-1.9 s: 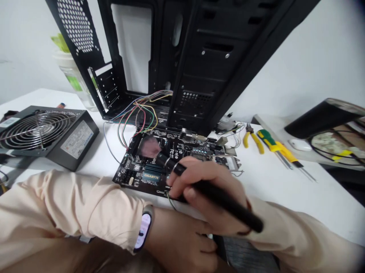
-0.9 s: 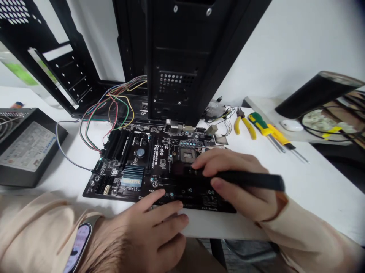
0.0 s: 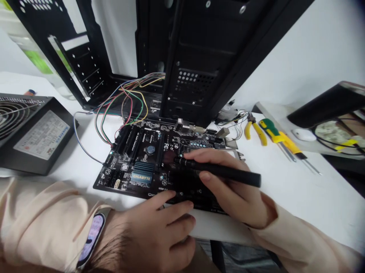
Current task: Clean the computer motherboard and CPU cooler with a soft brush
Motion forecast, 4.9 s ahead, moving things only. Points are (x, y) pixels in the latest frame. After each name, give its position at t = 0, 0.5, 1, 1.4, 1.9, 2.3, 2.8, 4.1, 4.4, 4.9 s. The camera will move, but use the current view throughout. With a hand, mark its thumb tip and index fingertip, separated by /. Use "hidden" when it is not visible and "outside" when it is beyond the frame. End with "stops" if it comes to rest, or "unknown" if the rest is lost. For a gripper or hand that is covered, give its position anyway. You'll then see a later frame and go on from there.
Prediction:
black soft-bristle brush: (208, 168) (195, 154) (178, 146) (179, 143) (180, 148) (180, 145) (208, 137) (207, 144) (206, 142) (206, 139)
left hand: (190, 245)/(192, 240) (189, 247)/(189, 241) (183, 251)/(186, 240) (183, 248)/(187, 240) (184, 248)/(186, 241) (184, 246)/(186, 240) (184, 247)/(187, 239) (188, 237)/(188, 238) (190, 236)/(188, 233) (195, 235)/(191, 228)
right hand: (197, 169)/(191, 162) (186, 151)/(182, 153) (171, 138)/(175, 146) (169, 140)/(174, 145) (168, 146)/(170, 150) (170, 145)/(173, 149) (190, 137)/(191, 136) (198, 147)/(191, 145) (198, 145)/(193, 143) (201, 138)/(196, 137)

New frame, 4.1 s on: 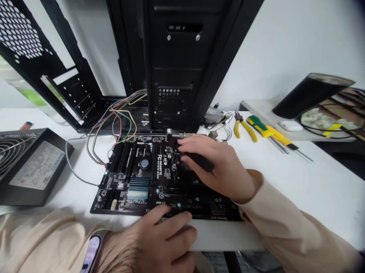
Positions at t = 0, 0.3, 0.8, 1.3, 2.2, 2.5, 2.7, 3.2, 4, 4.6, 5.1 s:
black soft-bristle brush: (191, 154) (191, 152) (192, 148) (192, 150) (189, 150) (205, 140) (207, 140) (216, 131) (223, 134) (235, 134) (245, 132)
left hand: (192, 253)/(191, 254) (194, 252)/(192, 249) (198, 250)/(193, 242) (199, 252)/(194, 242) (191, 254)/(190, 252) stops
right hand: (184, 157)/(177, 157) (185, 156)/(179, 155) (188, 147)/(183, 147) (188, 148)/(184, 146) (185, 150)/(182, 154) (200, 140)/(196, 143) (203, 140)/(200, 143) (212, 131)/(207, 132) (214, 133)/(208, 133) (226, 133)/(227, 138) (234, 124)/(233, 131)

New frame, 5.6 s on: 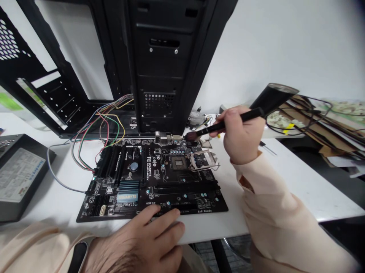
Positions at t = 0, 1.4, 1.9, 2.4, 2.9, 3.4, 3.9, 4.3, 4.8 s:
black soft-bristle brush: (221, 125) (207, 133) (211, 133) (195, 158) (205, 150) (197, 162) (194, 166) (194, 166) (190, 168)
right hand: (220, 111)/(215, 124) (203, 126)/(209, 135) (206, 120)/(208, 133) (184, 150)/(201, 161) (194, 150)/(211, 157) (182, 166)/(197, 162) (181, 175)/(191, 165) (182, 175)/(189, 167) (181, 175)/(184, 170)

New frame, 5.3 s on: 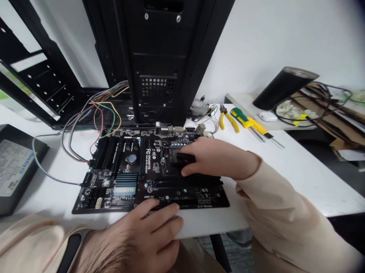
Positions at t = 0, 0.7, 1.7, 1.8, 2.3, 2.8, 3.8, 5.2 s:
black soft-bristle brush: (192, 160) (212, 175) (175, 183) (175, 183) (186, 179) (189, 177) (199, 174) (207, 163)
right hand: (182, 170)/(186, 163) (202, 126)/(193, 160) (170, 192)/(172, 194) (172, 192)/(173, 195) (181, 187)/(187, 190) (184, 186)/(193, 188) (193, 184)/(202, 188) (195, 173)/(202, 176)

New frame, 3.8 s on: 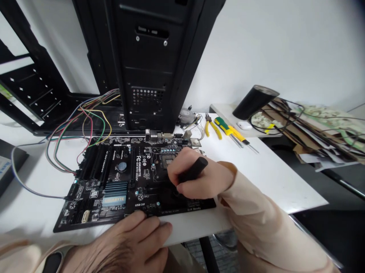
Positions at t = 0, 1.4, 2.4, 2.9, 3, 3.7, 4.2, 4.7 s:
black soft-bristle brush: (185, 179) (192, 168) (192, 176) (191, 177) (188, 173) (180, 181) (193, 177) (202, 172)
right hand: (180, 190)/(189, 192) (181, 178)/(188, 181) (182, 187)/(193, 190) (180, 188)/(194, 191) (178, 182)/(188, 186) (174, 187)/(184, 190) (186, 188)/(199, 186) (191, 184)/(204, 183)

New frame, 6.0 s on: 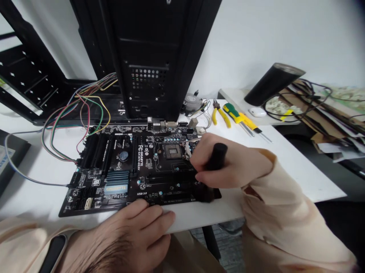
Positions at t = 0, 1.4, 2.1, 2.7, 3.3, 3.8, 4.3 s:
black soft-bristle brush: (212, 171) (243, 137) (239, 140) (252, 129) (233, 126) (230, 131) (232, 133)
right hand: (199, 177)/(221, 174) (219, 135)/(246, 145) (210, 138)/(233, 149) (235, 119)/(246, 129) (221, 122)/(220, 116) (214, 123)/(212, 116) (218, 121)/(217, 117)

